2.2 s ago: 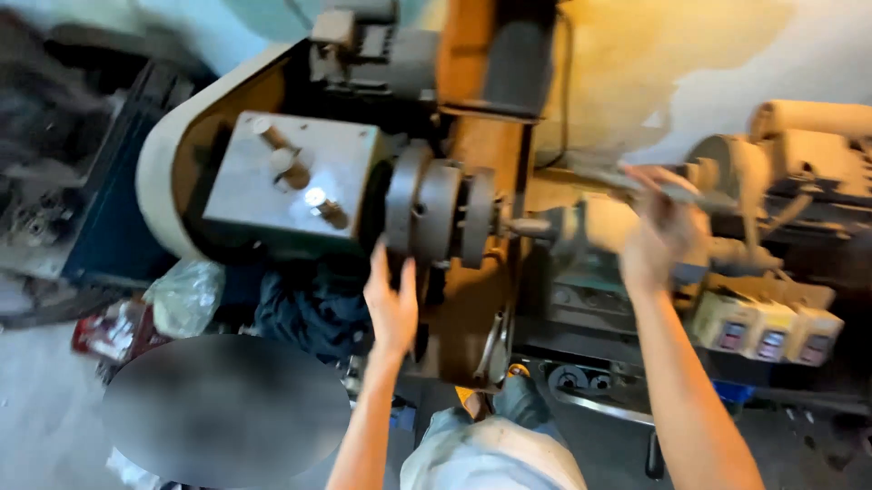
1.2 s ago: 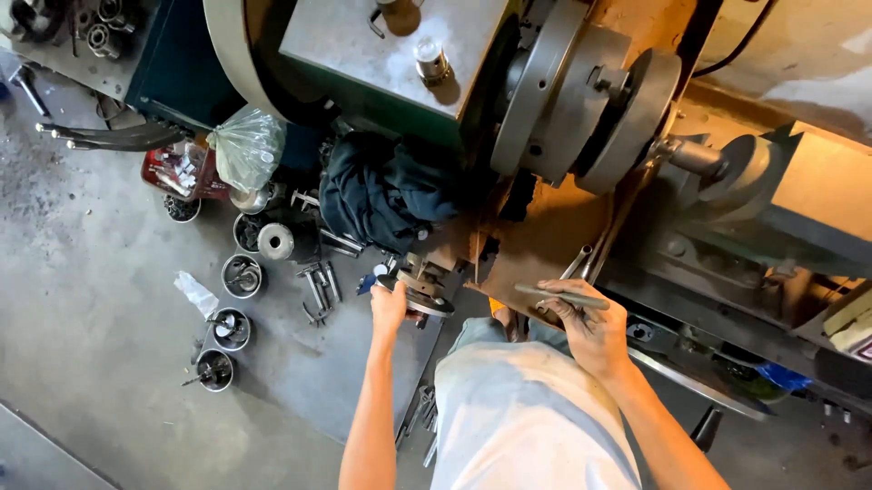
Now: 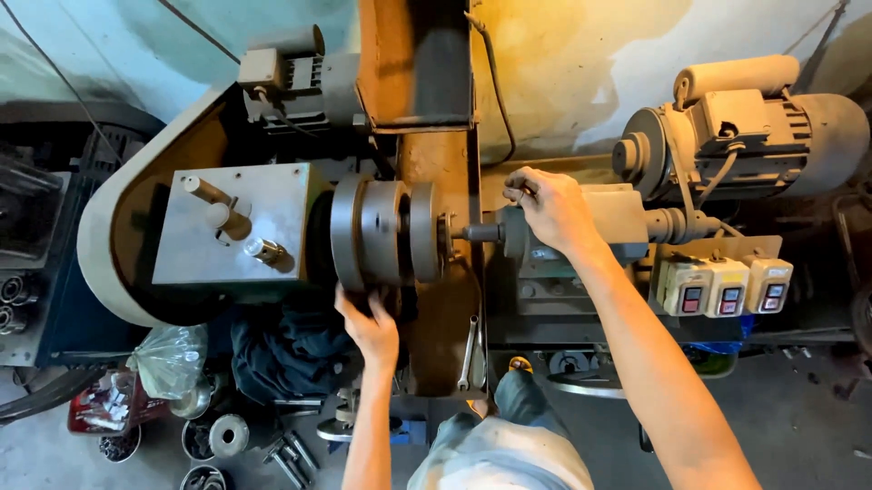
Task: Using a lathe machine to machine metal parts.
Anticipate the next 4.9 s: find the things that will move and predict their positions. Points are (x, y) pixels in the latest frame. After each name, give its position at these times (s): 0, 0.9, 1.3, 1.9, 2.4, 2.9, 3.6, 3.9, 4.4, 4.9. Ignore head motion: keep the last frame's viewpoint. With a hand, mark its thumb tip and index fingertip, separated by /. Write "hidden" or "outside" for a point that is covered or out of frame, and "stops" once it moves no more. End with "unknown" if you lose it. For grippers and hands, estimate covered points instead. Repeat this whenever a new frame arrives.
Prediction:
metal rod: (525, 188) (445, 137) (446, 142) (512, 151) (534, 138) (524, 149) (521, 150) (517, 150) (506, 156) (507, 160)
left hand: (368, 290)/(336, 277) (367, 172)/(344, 183) (371, 171)/(341, 183) (361, 247)/(330, 229) (494, 323)/(462, 326) (308, 227)/(309, 201) (301, 159)/(322, 144) (371, 163)/(356, 153) (359, 171)/(340, 174) (360, 164)/(336, 166)
right hand: (506, 192)/(513, 193) (439, 128)/(448, 144) (443, 141)/(450, 153) (510, 161)/(512, 157) (528, 141)/(526, 127) (519, 147)/(521, 138) (517, 153)/(518, 147) (511, 158)/(511, 150) (499, 174)/(513, 173) (505, 169)/(499, 154)

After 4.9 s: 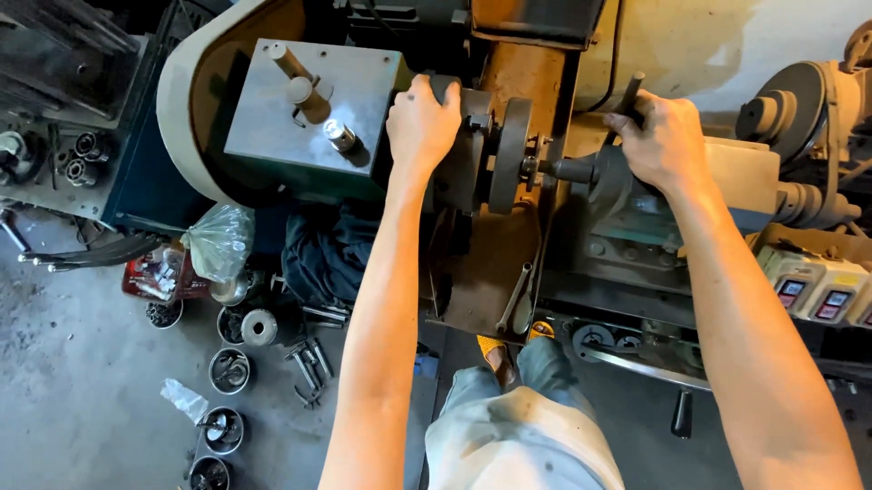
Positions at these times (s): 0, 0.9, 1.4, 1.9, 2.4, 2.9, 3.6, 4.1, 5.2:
metal rod: (623, 112) (619, 127) (607, 137) (611, 137) (642, 268) (530, 306) (649, 242) (624, 126) (643, 127)
round lathe chuck: (470, 150) (482, 155) (469, 170) (465, 172) (465, 151) (465, 151) (465, 151) (467, 160) (482, 161)
small metal handwheel: (425, 348) (425, 348) (425, 348) (425, 348) (425, 348) (367, 339) (427, 345) stops
left hand: (453, 88)/(425, 86) (427, 159)/(394, 137) (439, 215)/(408, 191) (465, 122)/(432, 109) (380, 308)/(369, 294) (364, 342)/(340, 347) (393, 287)/(365, 275) (455, 103)/(421, 108) (450, 209)/(420, 184)
right hand: (617, 122)/(614, 103) (608, 138)/(623, 141) (599, 146)/(616, 149) (605, 145)/(617, 149) (640, 261)/(630, 262) (517, 303)/(517, 302) (647, 254)/(656, 257) (610, 130)/(622, 133) (625, 129)/(635, 134)

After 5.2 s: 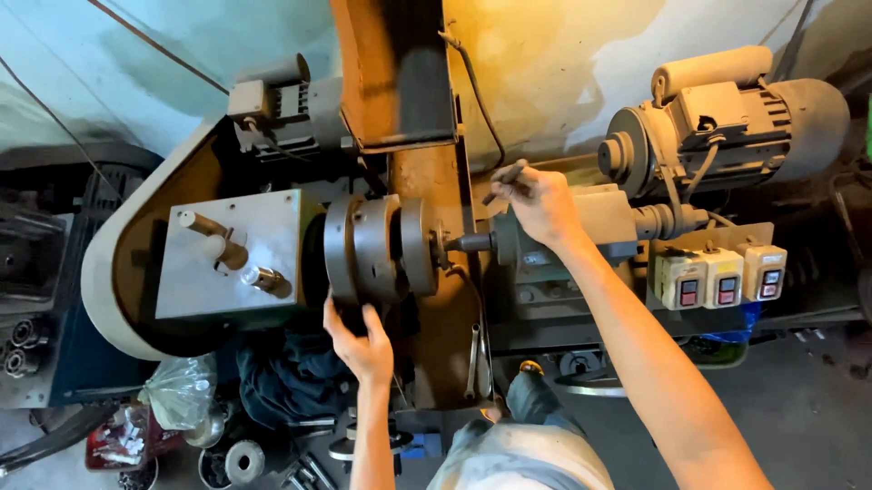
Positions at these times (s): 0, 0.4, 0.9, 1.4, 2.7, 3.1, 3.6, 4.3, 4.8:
metal rod: (504, 182) (525, 153) (429, 151) (481, 171) (477, 133) (421, 155) (463, 124) (477, 168) (485, 156)
left hand: (364, 298)/(328, 286) (341, 197)/(321, 198) (350, 193)/(325, 204) (347, 223)/(331, 216) (361, 230)/(341, 207) (353, 193)/(332, 205) (354, 203)/(330, 216) (340, 209)/(316, 195) (346, 262)/(290, 247)
right hand: (491, 188)/(501, 190) (515, 147)/(510, 151) (422, 140)/(422, 156) (472, 173)/(476, 179) (477, 114)/(473, 130) (416, 155)/(425, 176) (451, 118)/(453, 133) (471, 165)/(474, 172) (476, 151)/(479, 164)

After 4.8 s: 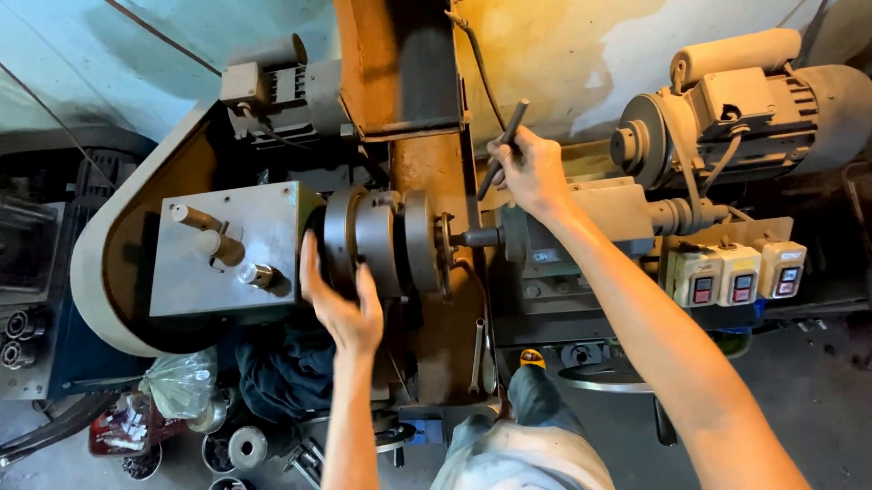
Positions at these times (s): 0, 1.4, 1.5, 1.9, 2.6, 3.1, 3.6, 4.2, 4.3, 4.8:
metal rod: (501, 150) (488, 160) (486, 159) (493, 160) (482, 342) (460, 359) (545, 224) (516, 189) (514, 186) (521, 175)
small metal handwheel: (384, 438) (384, 438) (384, 438) (384, 438) (341, 427) (338, 436) (337, 475) stops
left hand: (353, 262)/(294, 246) (374, 319)/(346, 302) (347, 280)/(304, 270) (356, 250)/(330, 236) (330, 423)/(320, 436) (331, 433)/(311, 440) (369, 245)/(352, 225) (359, 283)/(332, 270) (368, 312)/(345, 297) (356, 214)/(333, 205)
right hand: (491, 144)/(495, 158) (482, 169)/(497, 170) (482, 170)/(495, 171) (484, 166)/(497, 174) (490, 332)/(482, 337) (461, 352)/(455, 357) (531, 221)/(536, 213) (497, 193)/(504, 191) (497, 192)/(506, 193) (502, 184)/(514, 185)

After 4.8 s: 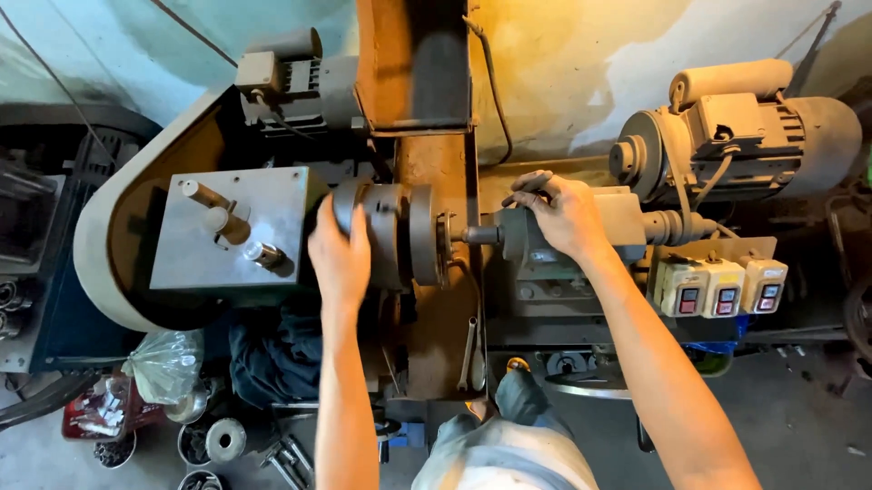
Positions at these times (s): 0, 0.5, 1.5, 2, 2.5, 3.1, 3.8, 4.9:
metal rod: (527, 188) (554, 182) (553, 183) (473, 140) (444, 154) (507, 169) (591, 180) (482, 373)
round lathe chuck: (386, 235) (393, 247) (388, 247) (395, 241) (397, 244) (387, 238) (393, 225) (403, 228)
small metal handwheel: (380, 430) (380, 430) (380, 430) (380, 430) (380, 430) (380, 430) (380, 430) (343, 441)
left hand: (366, 216)/(344, 207) (356, 207)/(324, 186) (355, 234)/(325, 216) (375, 187)/(346, 194) (369, 191)/(353, 206) (368, 288)/(339, 272) (374, 234)/(348, 215) (332, 431)/(316, 442)
right hand: (509, 196)/(520, 197) (539, 182)/(541, 179) (534, 182)/(535, 181) (472, 127)/(472, 143) (437, 159)/(445, 174) (500, 178)/(511, 183) (567, 178)/(565, 179) (479, 374)/(472, 367)

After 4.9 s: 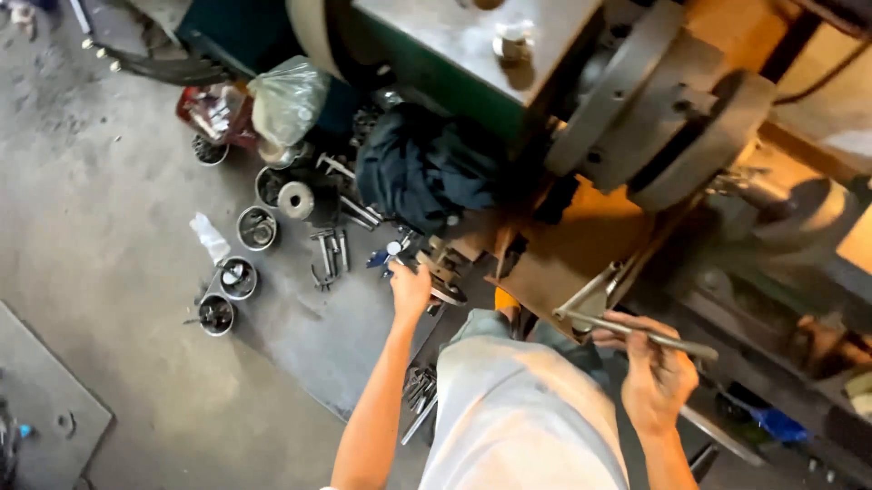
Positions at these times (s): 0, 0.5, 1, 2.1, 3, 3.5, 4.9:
metal rod: (640, 333) (642, 343) outside outside outside (602, 287) (617, 290)
round lathe chuck: (654, 120) (654, 120) (634, 137) (623, 130) (624, 120) (631, 115) (630, 126)
small metal handwheel: (431, 283) (433, 278) (475, 310) stops
steel wrench: (586, 290) (586, 290) (586, 290) (586, 290) (586, 290) hidden (685, 213)
left hand: (422, 267)/(403, 265) (419, 261)/(401, 265) (701, 48)/outside (690, 56)/(642, 33) (694, 27)/outside (691, 16)/(642, 6) (686, 31)/(643, 19)
right hand: (639, 333)/(630, 319) (633, 348)/(631, 330) outside outside (870, 295)/(860, 281) (606, 274)/(601, 266) (716, 204)/(730, 197)

